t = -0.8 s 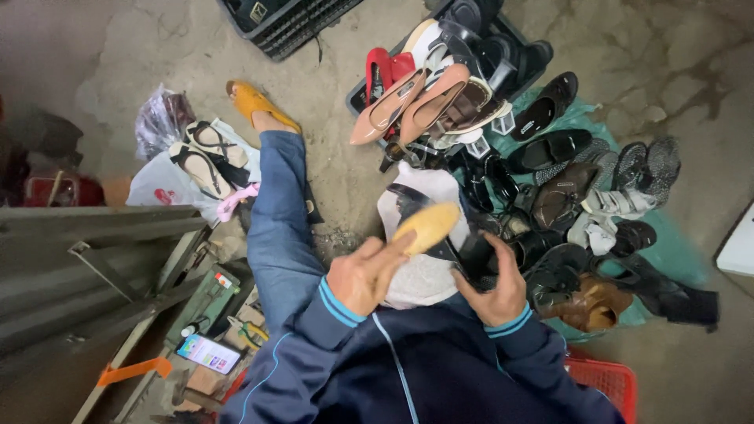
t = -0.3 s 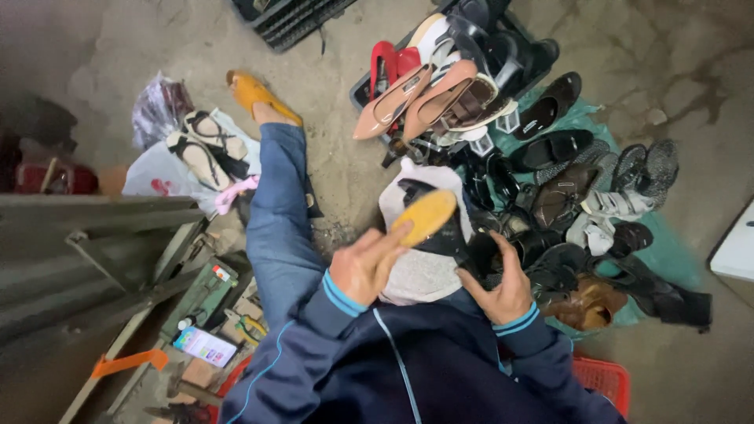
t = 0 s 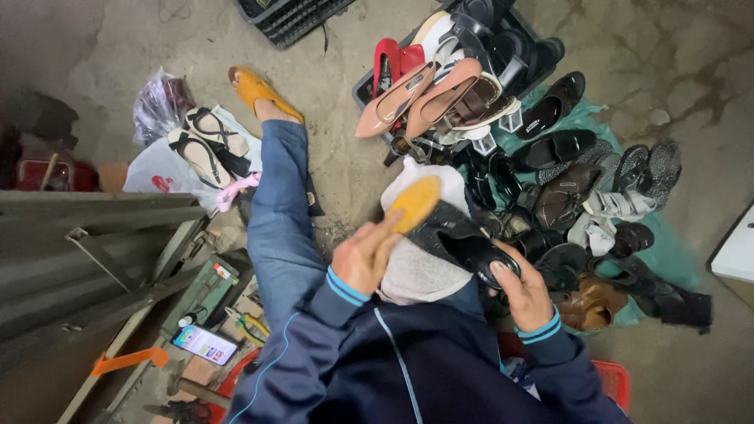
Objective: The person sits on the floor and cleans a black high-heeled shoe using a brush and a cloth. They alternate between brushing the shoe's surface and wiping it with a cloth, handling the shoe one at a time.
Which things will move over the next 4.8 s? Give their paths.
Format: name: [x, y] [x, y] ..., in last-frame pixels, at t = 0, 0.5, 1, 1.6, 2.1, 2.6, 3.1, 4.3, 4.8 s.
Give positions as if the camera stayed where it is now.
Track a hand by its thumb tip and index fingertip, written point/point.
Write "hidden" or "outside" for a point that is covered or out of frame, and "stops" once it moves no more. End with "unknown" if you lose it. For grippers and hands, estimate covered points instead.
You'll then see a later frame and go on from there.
yellow wooden shoe brush: [413, 204] [404, 208] [415, 195] [445, 214] [414, 208] [277, 239] [269, 220] [280, 204] [258, 208]
black high-heeled shoe: [459, 239] [457, 246] [473, 219] [476, 218] [472, 216] [525, 61] [500, 17] hidden hidden
left hand: [393, 235]/[397, 214] [382, 235]/[385, 219] [404, 237]/[407, 213] [427, 261]/[435, 245] [395, 242]/[396, 225] [288, 263]/[270, 247] [280, 254]/[266, 248] [285, 237]/[277, 236] [270, 235]/[270, 232]
right hand: [490, 263]/[488, 241] [466, 283]/[485, 246] [520, 233]/[500, 212] [539, 232]/[484, 222] [533, 234]/[484, 226] [558, 94]/[564, 77] [508, 57]/[519, 34] [468, 188]/[480, 187] [543, 218]/[531, 208]

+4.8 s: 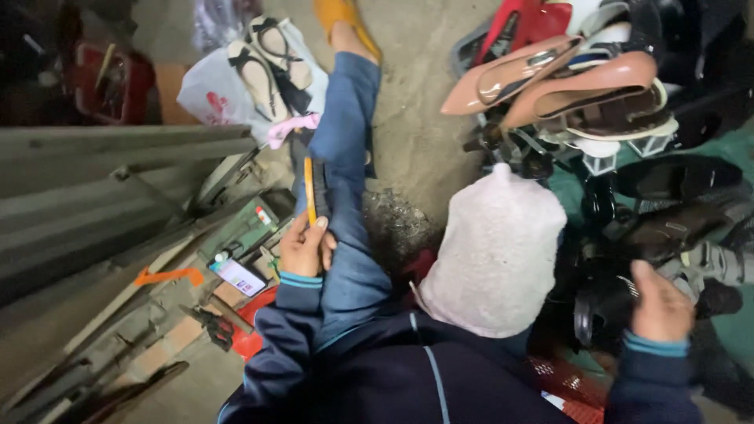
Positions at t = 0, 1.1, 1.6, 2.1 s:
yellow wooden shoe brush: [313, 192] [327, 241] [336, 239] hidden
black slide sandal with silver trim: [607, 309] [482, 255] [488, 257] [486, 274]
left hand: [320, 219]/[321, 212] [337, 276]/[328, 281] [291, 323]/[280, 329] [271, 320]/[258, 327]
right hand: [642, 281]/[632, 264] [527, 263]/[499, 265] [531, 263]/[512, 258] [528, 270]/[496, 243]

